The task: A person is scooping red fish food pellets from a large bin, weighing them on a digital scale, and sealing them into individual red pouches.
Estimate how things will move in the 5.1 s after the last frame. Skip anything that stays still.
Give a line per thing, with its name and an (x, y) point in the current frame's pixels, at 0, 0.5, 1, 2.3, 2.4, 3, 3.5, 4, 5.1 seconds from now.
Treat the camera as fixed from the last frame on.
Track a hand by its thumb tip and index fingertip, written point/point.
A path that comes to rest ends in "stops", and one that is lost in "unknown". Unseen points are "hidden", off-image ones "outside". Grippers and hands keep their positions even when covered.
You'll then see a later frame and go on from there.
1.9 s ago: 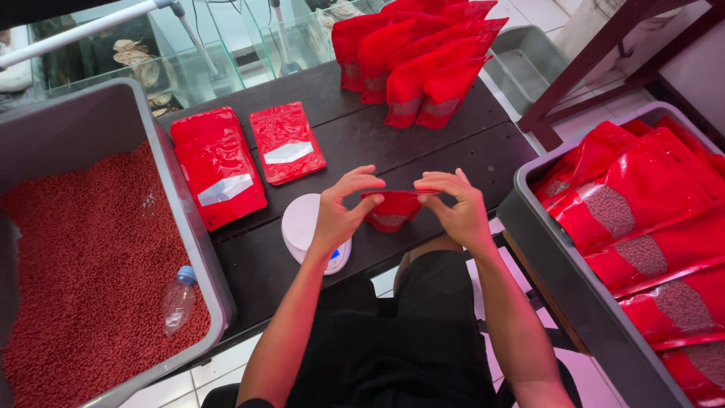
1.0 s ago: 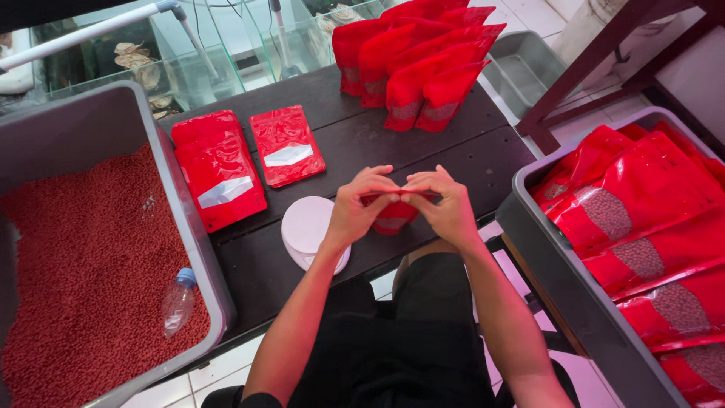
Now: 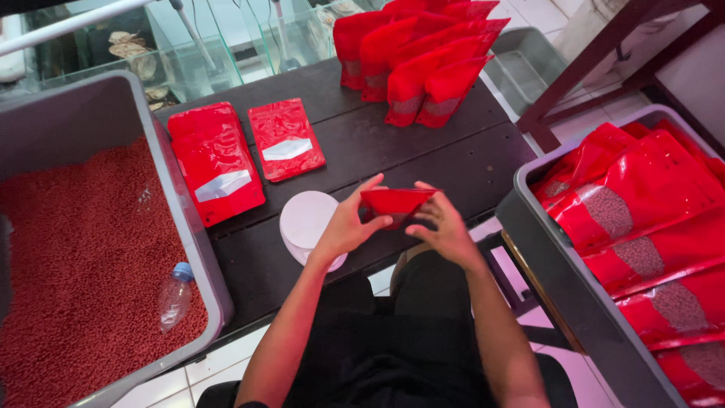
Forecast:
red stand-up pouch: (395, 205) (465, 101) (567, 6) outside outside (459, 154) stops
red stand-up pouch: (285, 139) (285, 139) (285, 139) (285, 139) (285, 139) (285, 139) (285, 139) (285, 139) (263, 170)
left hand: (396, 214)/(390, 180) (428, 155)/(416, 127) (469, 129)/(453, 119) (462, 127)/(465, 114) (461, 126)/(465, 112) (449, 152)/(453, 136) (361, 163)/(358, 143) (276, 215)/(269, 199) (286, 211)/(260, 191)
right hand: (398, 219)/(413, 189) (429, 165)/(451, 141) (455, 138)/(493, 115) (466, 109)/(500, 92) (465, 112)/(504, 92) (454, 149)/(468, 132) (373, 164)/(379, 130) (294, 180)/(286, 167) (291, 198)/(287, 194)

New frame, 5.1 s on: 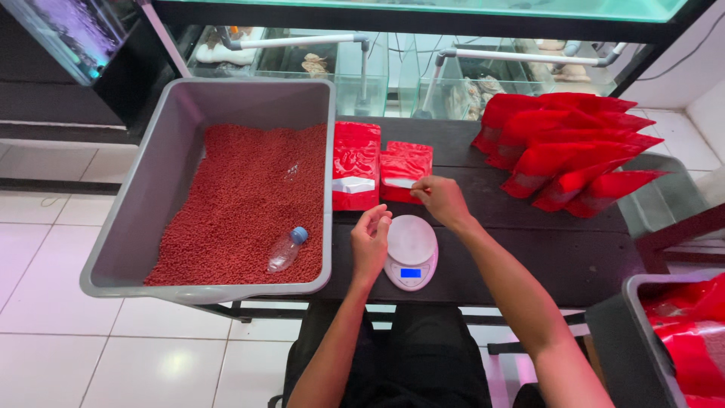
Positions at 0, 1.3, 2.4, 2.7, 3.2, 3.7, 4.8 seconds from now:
red stand-up pouch: (406, 173) (400, 184) (376, 206) (378, 210) (396, 210) (396, 200) (420, 219)
left hand: (401, 212)/(385, 192) (412, 219)/(390, 187) (409, 224)/(404, 196) (411, 228)/(411, 200) (428, 223)/(433, 190) (399, 203)/(378, 175) (385, 197)/(376, 184)
right hand: (405, 207)/(404, 203) (398, 236)/(400, 204) (414, 226)/(411, 223) (426, 225)/(422, 225) (441, 230)/(428, 232) (457, 240)/(455, 210) (440, 246)/(431, 239)

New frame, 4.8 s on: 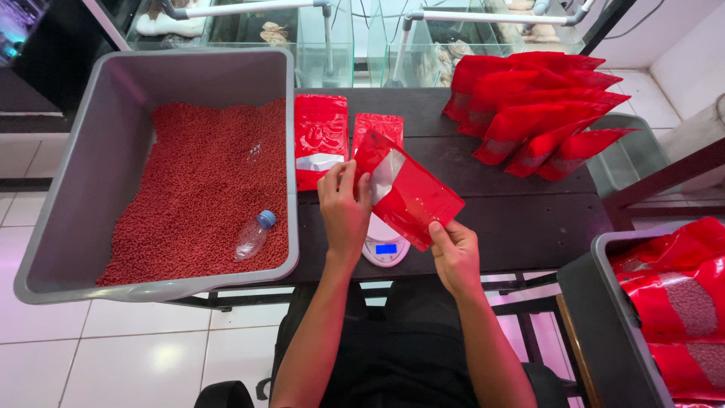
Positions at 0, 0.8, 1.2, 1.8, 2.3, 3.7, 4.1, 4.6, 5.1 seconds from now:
red stand-up pouch: (406, 190) (412, 188) (421, 179) (344, 171) (224, 160) (109, 173) (134, 173) (155, 188) (138, 188)
clear bottle scoop with blue cap: (254, 235) (254, 235) (254, 235) (254, 235) (254, 235) (195, 222) (207, 197) (161, 143) (202, 132)
left hand: (365, 172)/(355, 158) (357, 179)/(352, 174) (414, 215)/(414, 171) (387, 204)/(325, 131) (175, 181)/(58, 148) (135, 198)/(43, 169) (175, 208)/(113, 167) (179, 213)/(122, 166) (162, 202)/(97, 162)
right hand: (426, 222)/(416, 215) (454, 205)/(442, 204) (395, 231)/(404, 214) (369, 213)/(369, 189) (254, 204)/(232, 189) (247, 225)/(242, 211) (226, 140)/(210, 113) (195, 134)/(174, 114) (255, 234)/(253, 223)

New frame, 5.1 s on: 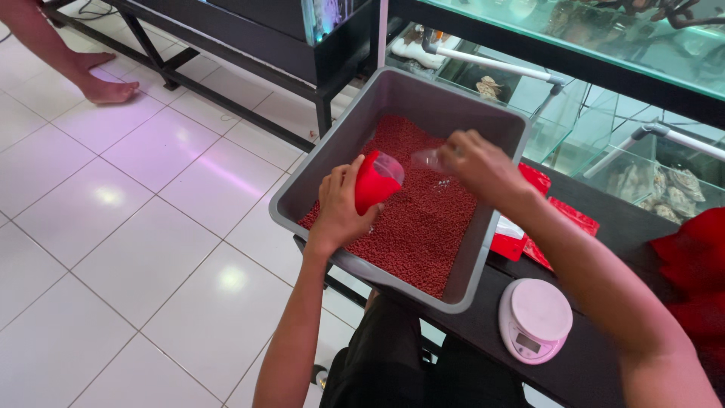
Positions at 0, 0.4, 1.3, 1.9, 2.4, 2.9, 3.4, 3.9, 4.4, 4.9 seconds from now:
red stand-up pouch: (376, 182) (387, 179) (385, 188) (376, 176) (382, 181) (375, 188) (365, 168) (380, 167) (375, 190) (379, 187)
clear bottle scoop with blue cap: (431, 160) (417, 243) (414, 166) (419, 217) (420, 230) (422, 162) (418, 163) (413, 232) (437, 162) (433, 158)
left hand: (385, 201)/(363, 151) (386, 207)/(369, 155) (389, 209)/(370, 158) (386, 202)/(364, 154) (387, 213)/(369, 161) (381, 205)/(363, 157) (378, 196)/(353, 153) (382, 206)/(361, 158) (387, 215)/(371, 165) (386, 210)/(368, 162)
right hand: (419, 258)/(419, 248) (450, 222)/(448, 201) (465, 175)/(455, 169) (417, 259)/(408, 246) (466, 185)/(462, 164) (442, 167)/(435, 141) (406, 248)/(396, 238) (451, 198)/(448, 179) (431, 182)/(424, 156) (437, 246)/(431, 242)

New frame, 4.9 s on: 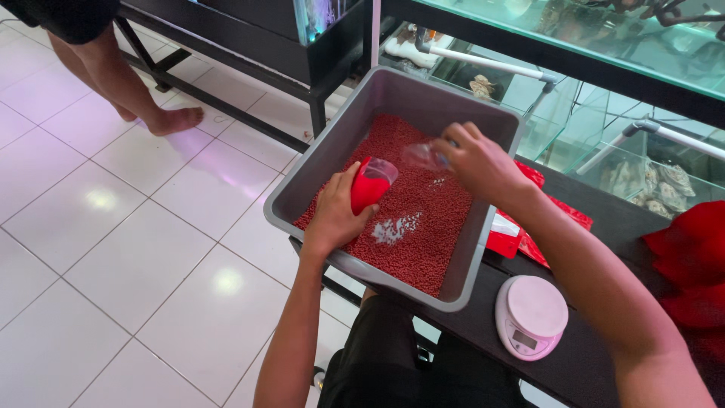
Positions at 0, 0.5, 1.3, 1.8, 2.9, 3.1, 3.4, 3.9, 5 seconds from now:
red stand-up pouch: (370, 186) (374, 180) (358, 186) (324, 168) (356, 181) (361, 187) (356, 177) (361, 175) (370, 185)
clear bottle scoop with blue cap: (424, 155) (417, 248) (389, 160) (383, 160) (412, 150) (390, 163) (402, 157) (401, 239) (432, 204)
left hand: (378, 208)/(359, 160) (377, 208)/(359, 162) (362, 195)/(334, 156) (352, 185)/(318, 151) (369, 208)/(355, 162) (365, 201)/(346, 158) (367, 196)/(343, 155) (372, 202)/(353, 157) (381, 190)/(356, 149)
right hand: (430, 244)/(424, 240) (439, 224)/(435, 212) (422, 160)/(415, 135) (368, 219)/(362, 213) (414, 171)/(403, 145) (426, 170)/(416, 149) (403, 253)/(397, 246) (439, 190)/(436, 177) (392, 236)/(390, 180)

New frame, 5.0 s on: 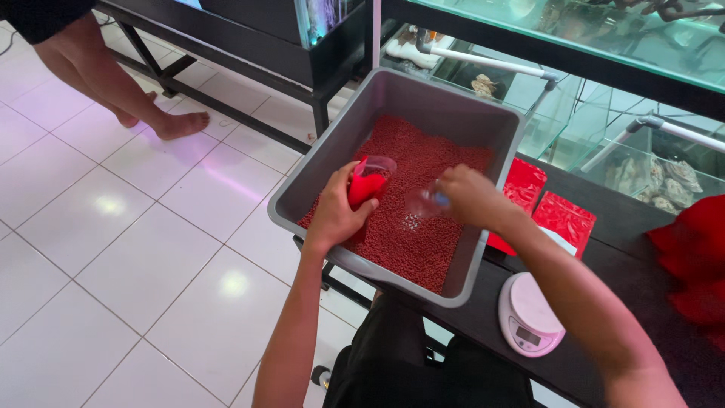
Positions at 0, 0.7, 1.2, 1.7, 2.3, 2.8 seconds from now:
red stand-up pouch: (367, 187) (471, 187) (614, 238) (666, 321) (644, 349) (639, 347)
clear bottle scoop with blue cap: (426, 203) (481, 264) stops
left hand: (377, 192)/(352, 153) (459, 170)/(461, 154) (584, 234)/(588, 224) (620, 314)/(629, 309) (625, 329)/(648, 330) (625, 316)/(646, 315)
right hand: (391, 237)/(387, 183) (500, 195)/(490, 180) (623, 277)/(616, 272) (647, 360)/(655, 345) (667, 377)/(671, 351) (638, 364)/(637, 346)

